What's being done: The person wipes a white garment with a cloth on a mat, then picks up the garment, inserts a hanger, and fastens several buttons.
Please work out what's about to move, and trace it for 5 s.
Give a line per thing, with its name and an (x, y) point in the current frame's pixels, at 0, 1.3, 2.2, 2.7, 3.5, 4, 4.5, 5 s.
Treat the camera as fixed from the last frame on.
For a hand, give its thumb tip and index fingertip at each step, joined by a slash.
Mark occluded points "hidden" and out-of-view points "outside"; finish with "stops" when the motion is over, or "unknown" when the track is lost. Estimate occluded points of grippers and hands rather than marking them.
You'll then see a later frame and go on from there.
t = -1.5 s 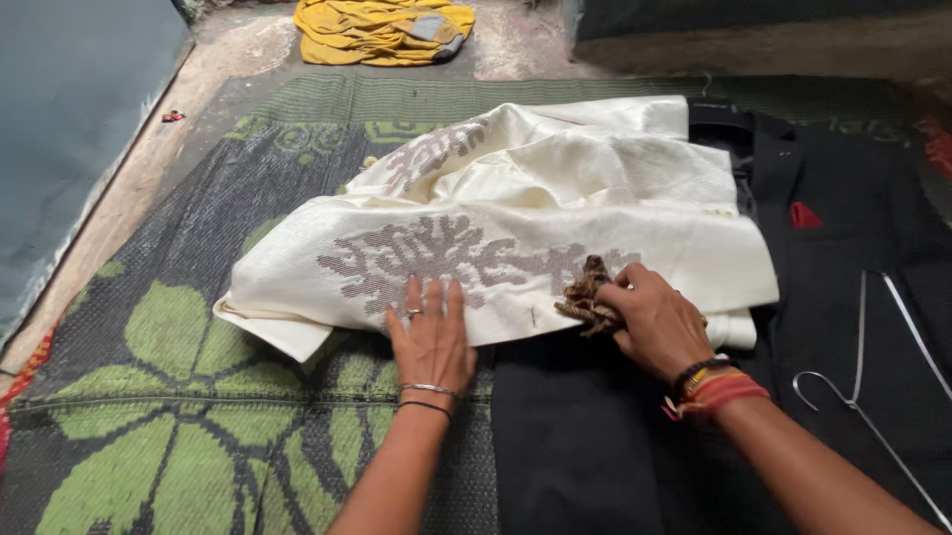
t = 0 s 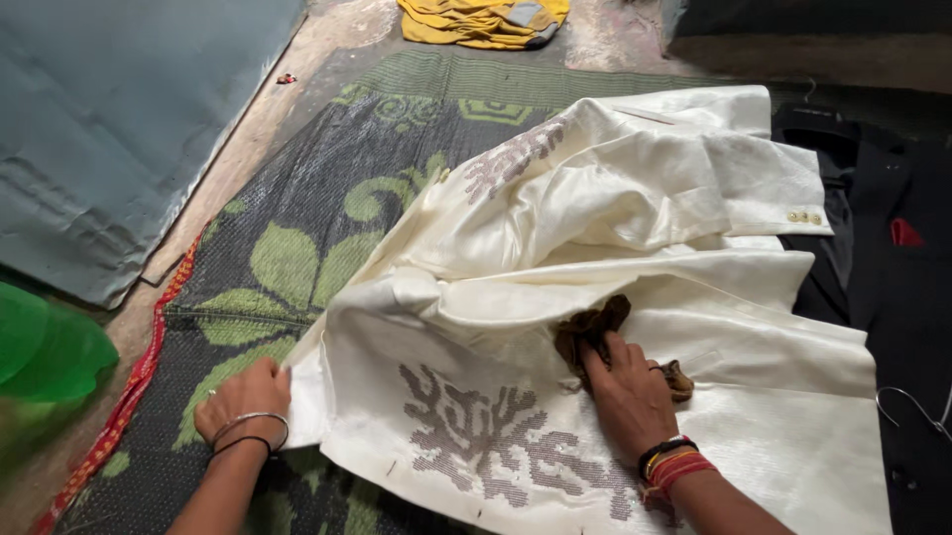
brown wiping cloth: (602, 339) (675, 311) (659, 298) (850, 387) (711, 324) (939, 449) (783, 449) (636, 423)
left hand: (284, 371)/(276, 377) (427, 302)/(419, 260) (424, 337)/(437, 308) (529, 385)/(523, 333) (562, 367)/(573, 324) (586, 387)/(588, 334) (584, 395)/(587, 342) (574, 392)/(582, 341)
right hand: (603, 380)/(586, 344) (676, 343)/(661, 318) (672, 359)/(659, 319) (848, 453)/(844, 409) (714, 392)/(696, 364) (885, 499)/(907, 435) (801, 522)/(780, 475) (670, 497)/(653, 460)

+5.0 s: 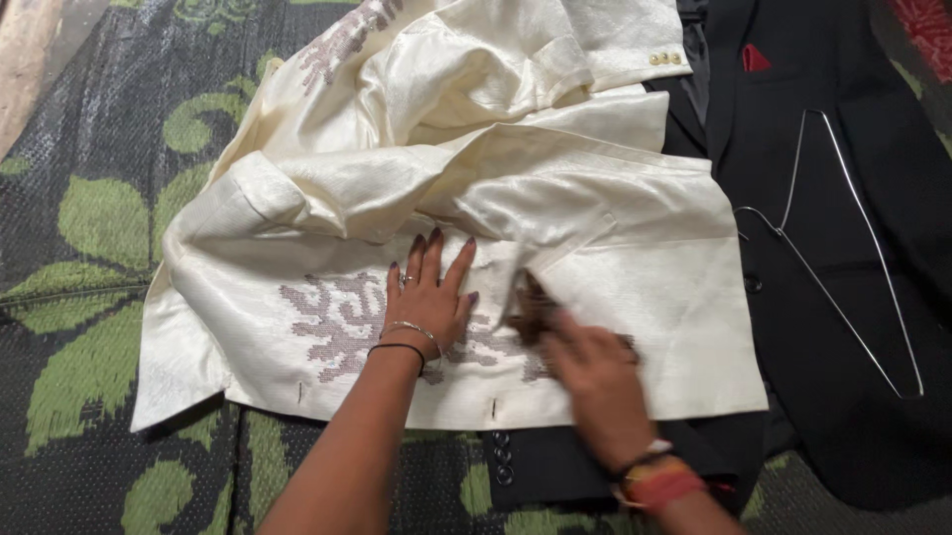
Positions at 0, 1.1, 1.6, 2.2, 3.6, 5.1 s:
white embroidered jacket: (461, 208) (459, 195) (451, 202) (459, 219) (381, 194) (425, 190)
brown wiping cloth: (533, 309) (488, 202) (571, 197) (326, 280) (166, 351) (295, 264)
left hand: (471, 294)/(470, 241) (463, 286)/(442, 231) (432, 286)/(410, 231) (297, 349)/(292, 292) (106, 318)/(118, 324) (277, 265)/(279, 218)
right hand: (573, 368)/(554, 340) (519, 264)/(498, 226) (601, 256)/(584, 208) (342, 343)/(304, 296) (190, 392)/(164, 370) (285, 292)/(274, 269)

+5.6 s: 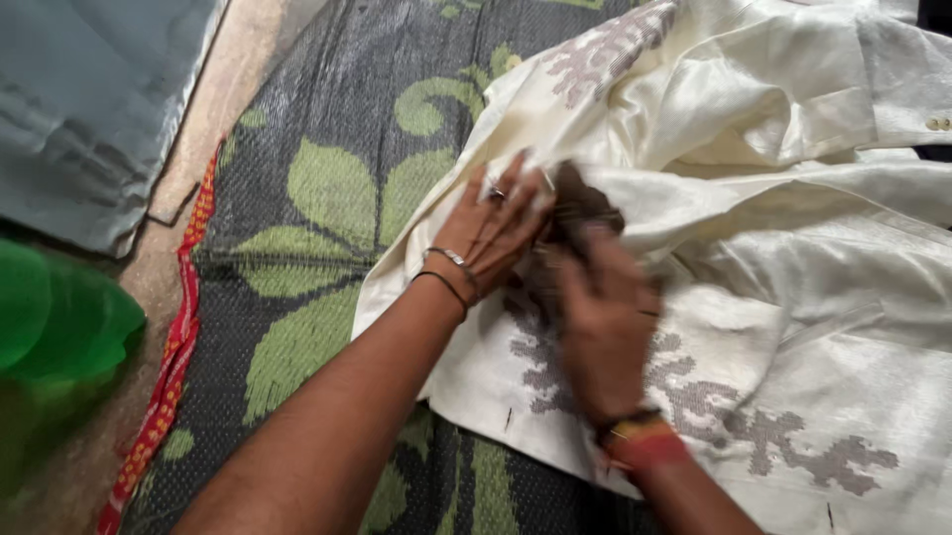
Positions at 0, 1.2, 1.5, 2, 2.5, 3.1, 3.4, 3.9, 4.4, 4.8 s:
white embroidered jacket: (699, 238) (715, 254) (707, 258) (712, 247) (728, 258) (710, 262) (701, 258) (716, 250) (741, 277) (717, 247)
brown wiping cloth: (573, 223) (810, 334) (753, 396) (799, 332) (889, 277) outside (854, 255) (787, 279) (851, 271) (727, 356)
left hand: (520, 246)/(554, 186) (572, 339)/(590, 286) (635, 361)/(647, 295) (726, 397)/(745, 326) (753, 330)/(762, 250) (724, 316)/(728, 247) (723, 318)/(728, 247) (733, 333)/(729, 260) (642, 252)/(653, 194) (610, 296)/(610, 277)
right hand: (582, 289)/(573, 267) (763, 405)/(767, 363) (795, 461)/(777, 418) (780, 405)/(762, 359) (852, 358)/(864, 315) (938, 325)/(928, 286) (869, 309)/(846, 277) (781, 348)/(766, 309) (849, 367)/(857, 303) (773, 374)/(770, 354)

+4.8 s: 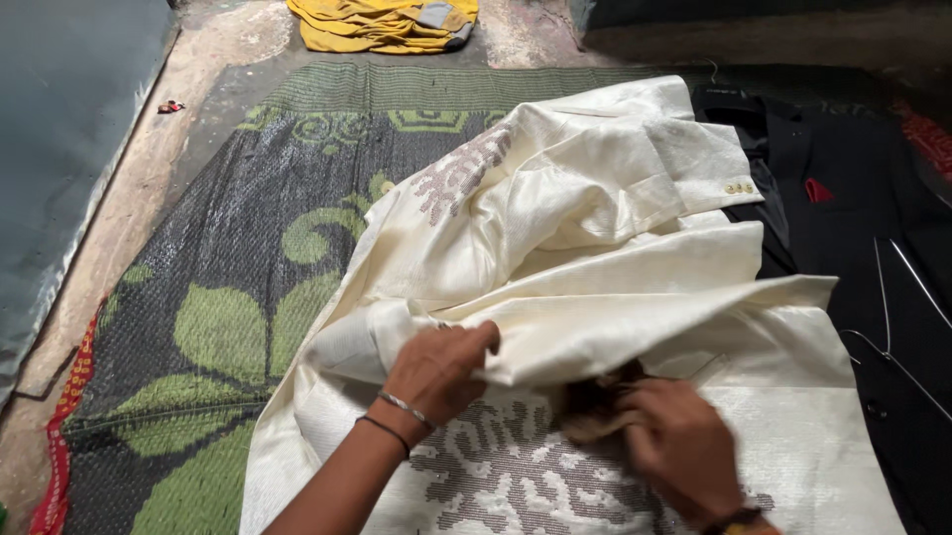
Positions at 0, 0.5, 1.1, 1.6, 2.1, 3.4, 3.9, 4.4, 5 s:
white embroidered jacket: (565, 312) (580, 329) (576, 328) (578, 335) (592, 327) (579, 335) (579, 342) (579, 327) (576, 330)
brown wiping cloth: (599, 406) (530, 380) (571, 355) (734, 364) (810, 278) outside (821, 375) (666, 319) (622, 320)
left hand: (490, 374)/(486, 356) (532, 513)/(533, 472) (558, 417)/(525, 360) (560, 441)/(547, 404) (451, 331)/(453, 322) (558, 445)/(576, 380) (555, 468)/(565, 425) (421, 375)/(417, 329) (427, 379)/(420, 333)
right hand: (637, 413)/(631, 396) (567, 436)/(538, 386) (598, 413)/(577, 378) (735, 348)/(727, 273) (831, 250)/(856, 227) (926, 412)/(925, 380) (846, 437)/(824, 386) (699, 357)/(677, 326) (657, 360)/(632, 337)

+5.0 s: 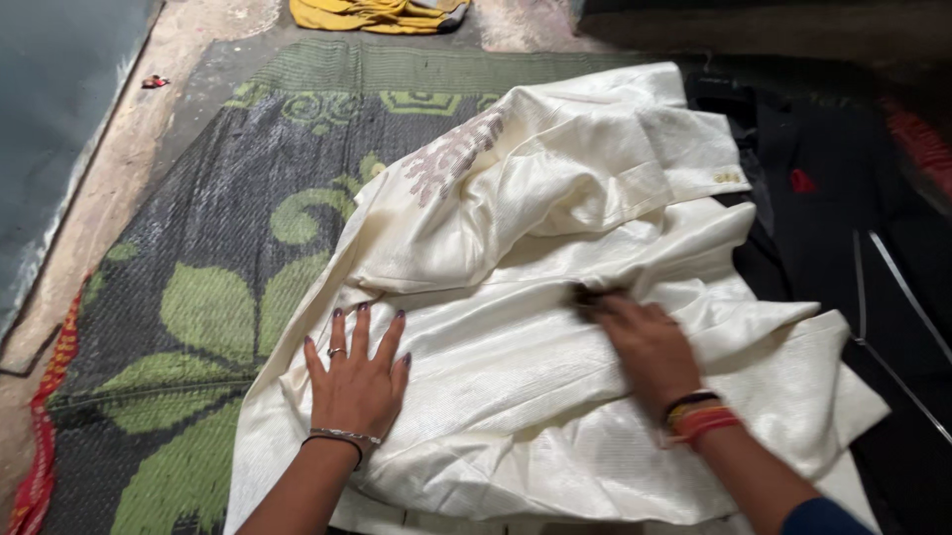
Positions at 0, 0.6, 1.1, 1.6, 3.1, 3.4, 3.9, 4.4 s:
white embroidered jacket: (550, 312) (567, 324) (559, 292) (525, 277) (557, 293) (551, 287) (552, 276) (543, 267)
brown wiping cloth: (595, 302) (612, 268) (521, 292) (595, 218) (600, 247) (574, 275) (484, 341) (692, 243)
left hand: (404, 361)/(397, 316) (480, 341)/(471, 290) (464, 349)/(454, 283) (404, 313)/(395, 262) (521, 400)/(534, 372) (471, 371)/(462, 306) (474, 375)/(429, 288) (480, 327)/(435, 264)
right hand: (628, 339)/(604, 318) (634, 305)/(607, 283) (525, 347)/(509, 321) (607, 285)/(592, 253) (627, 282)/(599, 265) (599, 318)/(578, 301) (498, 375)/(487, 355) (712, 241)/(703, 220)

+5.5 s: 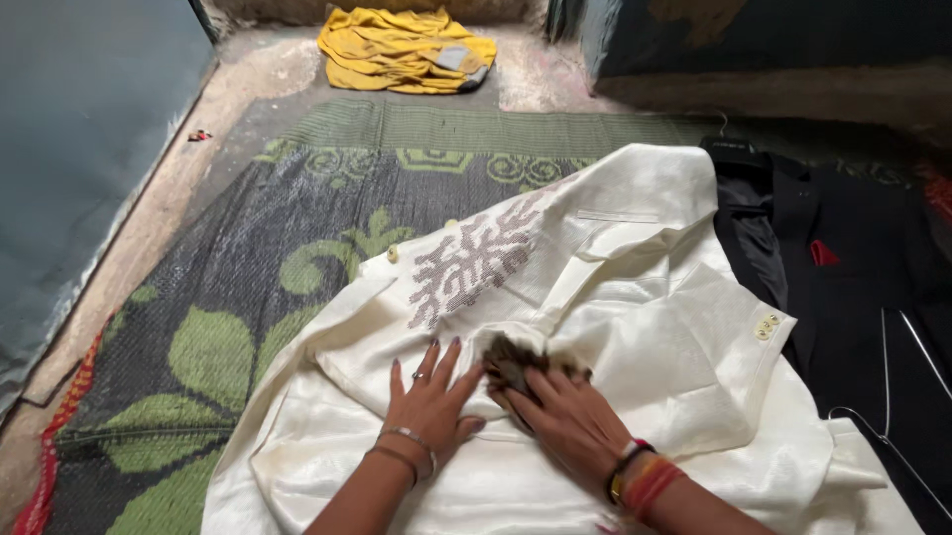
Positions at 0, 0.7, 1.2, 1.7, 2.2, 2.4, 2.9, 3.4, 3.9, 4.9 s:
brown wiping cloth: (521, 370) (756, 350) (744, 310) (789, 325) (635, 342) (788, 326) (672, 341) (564, 376) (648, 302) (680, 369)
left hand: (482, 423)/(479, 362) (468, 421)/(486, 369) (515, 413)/(499, 342) (515, 407)/(518, 352) (513, 405)/(516, 354) (513, 407)/(515, 357) (514, 407)/(520, 354) (512, 411)/(515, 357) (515, 407)/(518, 351) (566, 382)/(589, 364)
right hand: (528, 409)/(508, 385) (783, 352)/(779, 352) (727, 345)/(713, 308) (818, 377)/(788, 334) (658, 376)/(643, 361) (805, 372)/(789, 332) (700, 375)/(678, 356) (589, 412)/(571, 396) (667, 358)/(639, 327) (677, 382)/(679, 349)

